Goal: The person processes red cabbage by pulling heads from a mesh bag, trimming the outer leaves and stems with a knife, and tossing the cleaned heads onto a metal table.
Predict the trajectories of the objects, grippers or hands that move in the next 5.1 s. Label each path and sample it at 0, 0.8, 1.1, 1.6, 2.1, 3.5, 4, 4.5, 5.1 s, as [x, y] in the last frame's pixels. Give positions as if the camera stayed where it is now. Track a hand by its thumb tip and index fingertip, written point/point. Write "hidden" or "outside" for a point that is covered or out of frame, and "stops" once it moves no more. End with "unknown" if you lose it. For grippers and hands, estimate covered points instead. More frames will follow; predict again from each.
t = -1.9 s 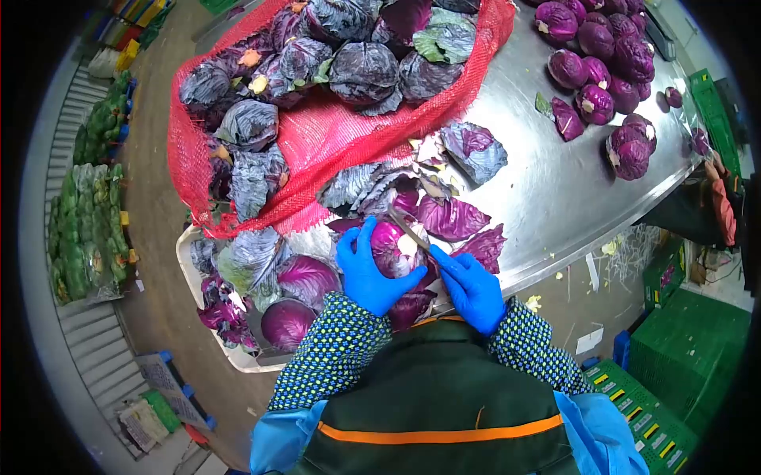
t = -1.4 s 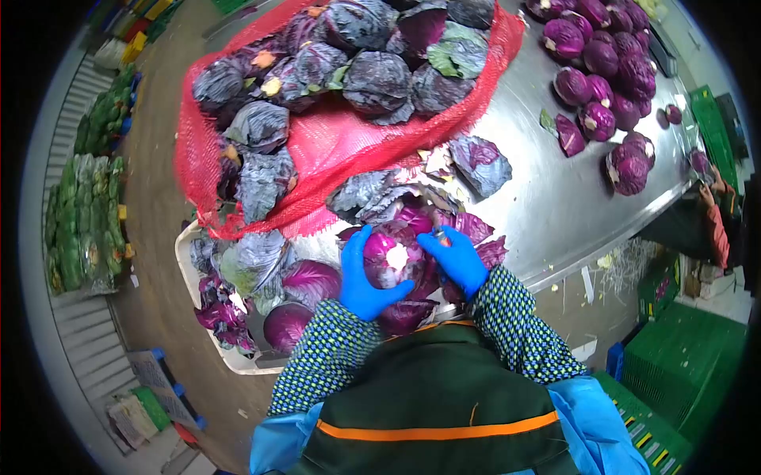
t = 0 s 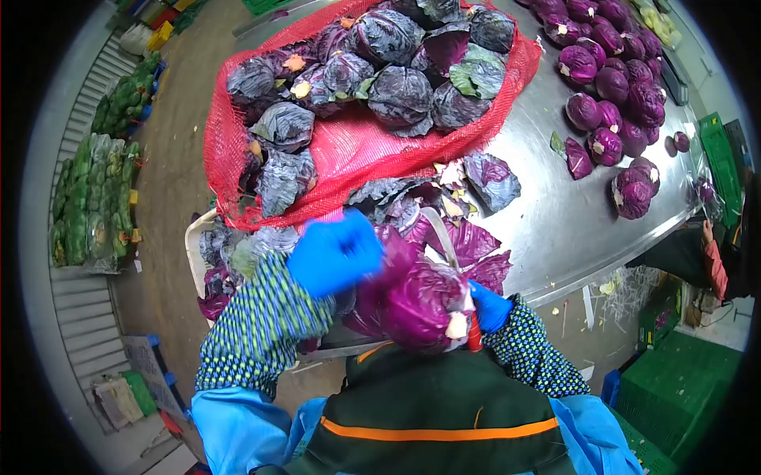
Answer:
curved knife with red handle: [458, 275] [436, 221] [492, 204] [530, 235] [673, 219] [687, 192] [480, 202] [241, 272] [385, 227]
large red cabbage: [426, 306] [404, 313] [382, 298] [497, 231] [679, 176] [679, 161] hidden hidden hidden
pile of loose cabbage leaves: [440, 223] [440, 223] [440, 223] [440, 223] [440, 223] [440, 223] [367, 248] [252, 292] [224, 289]
left hand: [377, 254]/[370, 248] [365, 296]/[397, 283] [382, 333]/[349, 256] [519, 279]/[490, 231] [601, 200]/[594, 147] [622, 181]/[628, 163] [453, 293]/[427, 258] [270, 302]/[260, 288] [215, 111]/[197, 79]
right hand: [456, 289]/[430, 278] [417, 282]/[416, 221] [476, 205]/[450, 203] [534, 234]/[516, 227] [688, 205]/[682, 199] [695, 183]/[696, 181] [498, 227]/[474, 197] [251, 287]/[227, 266] [364, 243]/[364, 227]

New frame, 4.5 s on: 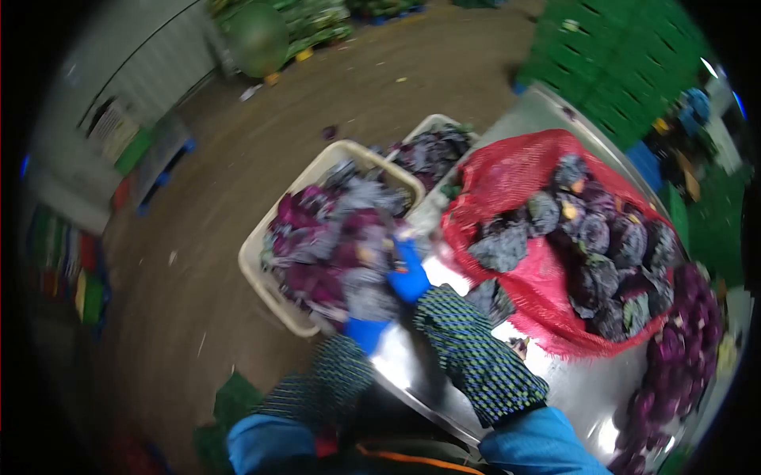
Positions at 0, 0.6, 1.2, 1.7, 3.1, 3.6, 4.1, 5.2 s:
curved knife with red handle: [396, 252] [538, 355] [566, 359] [511, 346] [588, 326] [551, 394] [546, 391] hidden
red mesh bag of cabbages: [565, 243] [565, 243] [536, 272] [545, 271] stops
small red cabbage: hidden hidden hidden [499, 291] [545, 324] [518, 370] [487, 374] [476, 367]
round red cabbage: hidden hidden [590, 312] [538, 324] hidden [558, 379] stops
pile of loose cabbage leaves: [363, 261] [329, 223] stops
left hand: [388, 298]/[395, 280] [534, 149]/[561, 122] [459, 162]/[467, 159] [459, 305]/[465, 297] [553, 321]/[532, 288] [501, 358]/[522, 335] [474, 379]/[478, 338] [469, 358]/[473, 329]
right hand: [387, 270]/[393, 234] [520, 351]/[524, 340] [599, 328]/[596, 330] [510, 350]/[523, 330] [574, 329]/[572, 320] [529, 403]/[539, 384] [529, 408]/[543, 388] [470, 382]/[474, 383]

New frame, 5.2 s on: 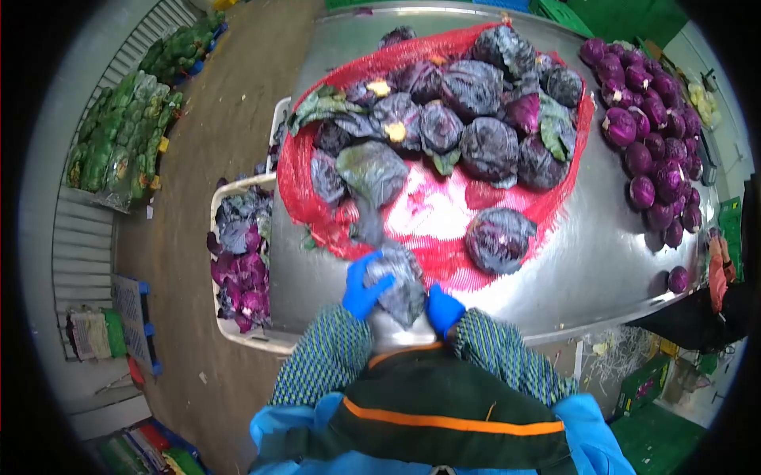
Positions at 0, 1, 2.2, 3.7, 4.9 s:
curved knife with red handle: hidden [495, 259] [444, 305] [442, 299] [457, 291]
small red cabbage: [398, 285] hidden [418, 308] [428, 311] [426, 310]
left hand: [389, 281]/[374, 255] [459, 219]/[442, 175] [439, 323]/[411, 288] [440, 326]/[418, 290] [436, 326]/[410, 290]
right hand: [425, 297]/[433, 294] [479, 263]/[478, 254] [460, 329]/[453, 305] [456, 320]/[451, 297] [460, 305]/[460, 282]

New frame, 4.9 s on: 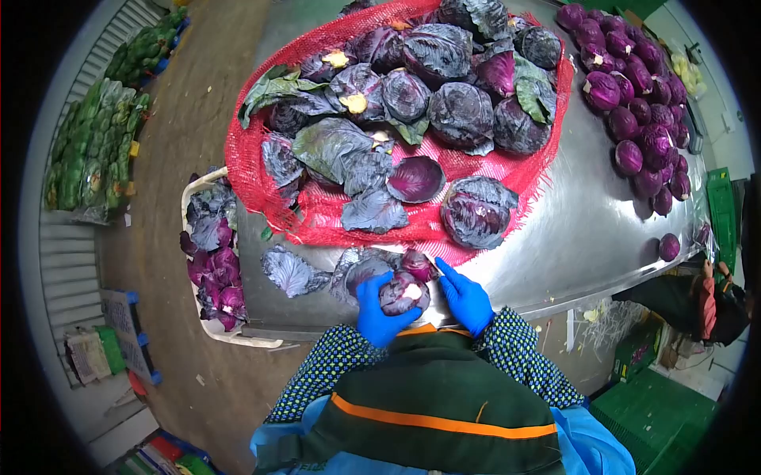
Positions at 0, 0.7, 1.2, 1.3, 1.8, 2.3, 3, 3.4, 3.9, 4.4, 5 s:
curved knife with red handle: [435, 271] [425, 230] [444, 267] [433, 259] [402, 283] [442, 233] [453, 252] [419, 273] [442, 264] [451, 243] [460, 219]
small red cabbage: [403, 294] [350, 307] [374, 308] [367, 310] [371, 308] [401, 337] [356, 329] [352, 329] [365, 316] [354, 332] [403, 363]
left hand: [416, 310]/[384, 274] [384, 313]/[330, 249] [385, 302]/[375, 254] [396, 319]/[363, 262] [400, 315]/[356, 258] [413, 334]/[381, 288] [355, 318]/[333, 260] [356, 320]/[331, 256] [357, 265]/[392, 251] [402, 332]/[343, 250] [413, 339]/[364, 288]
right hand: [440, 285]/[438, 261] [420, 278]/[424, 251] [421, 277]/[417, 256] [419, 290]/[419, 262] [433, 318]/[420, 285] [448, 270]/[451, 231] [428, 285]/[429, 279] [408, 302]/[412, 288] [429, 287]/[411, 255] [464, 299]/[456, 264] [456, 256]/[466, 210]

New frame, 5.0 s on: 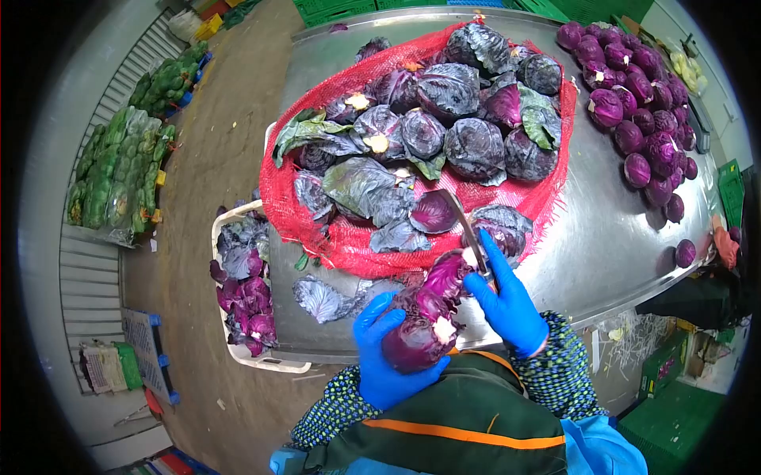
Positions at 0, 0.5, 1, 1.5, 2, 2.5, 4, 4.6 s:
curved knife with red handle: [473, 243] [476, 246] [482, 272] [517, 292] [554, 246] [534, 247] [482, 281] [510, 268]
small red cabbage: [417, 332] [355, 305] [326, 301] [499, 273] [683, 214] stops
round red cabbage: [501, 234] [501, 234] [501, 234] [501, 234] [501, 234] [461, 285] [451, 306] [464, 305]
left hand: [435, 352]/[391, 304] [354, 337]/[345, 282] [379, 309]/[378, 266] [471, 344]/[473, 284] [456, 260]/[426, 249] [487, 329]/[441, 264] [450, 312]/[425, 275] [472, 328]/[450, 266]
right hand: [471, 276]/[478, 235] [450, 276]/[458, 255] [464, 298]/[459, 276] [520, 272]/[496, 271] [536, 209]/[531, 197] [516, 253]/[517, 242] [466, 291]/[471, 263] [495, 290]/[497, 268]

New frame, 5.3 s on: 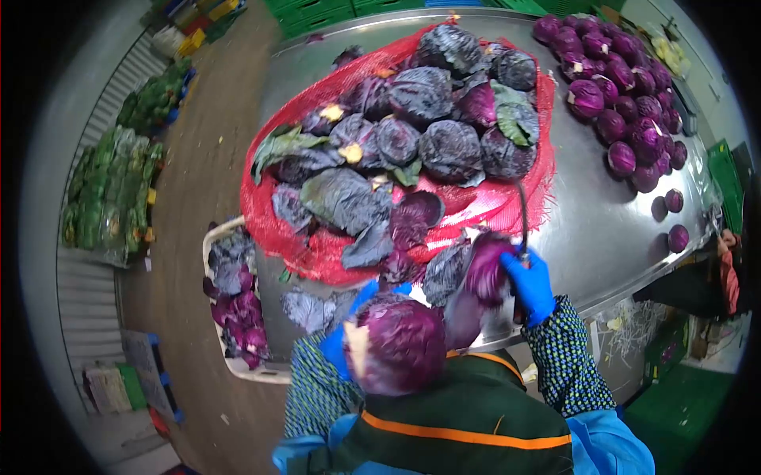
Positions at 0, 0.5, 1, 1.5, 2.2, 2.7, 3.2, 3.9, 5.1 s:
curved knife with red handle: [523, 249] [474, 284] [489, 252] [490, 265] [513, 253] [482, 259] [545, 309] [471, 219] [442, 288]
round red cabbage: [396, 344] [439, 291] [462, 299] [410, 295] [379, 298] [385, 293] [539, 254] [667, 195] [667, 195]
red cabbage with grey-green outer leaves: [339, 199] [339, 199] [339, 199] [339, 199] [339, 199] [339, 199] [339, 199] [359, 219] [393, 301]
left hand: [388, 339]/[381, 283] [444, 309]/[406, 261] [473, 321]/[452, 270] [439, 333]/[389, 283] [369, 324]/[363, 280] [399, 309]/[409, 279] [541, 451]/[577, 433] [374, 235]/[347, 206] [414, 329]/[365, 280]
right hand: [503, 257]/[502, 253] [481, 305]/[478, 290] [494, 267]/[493, 249] [487, 287]/[482, 255] [499, 258]/[498, 258] [461, 287]/[467, 234] [572, 266]/[551, 252] [450, 215]/[450, 208] [451, 316]/[453, 289]

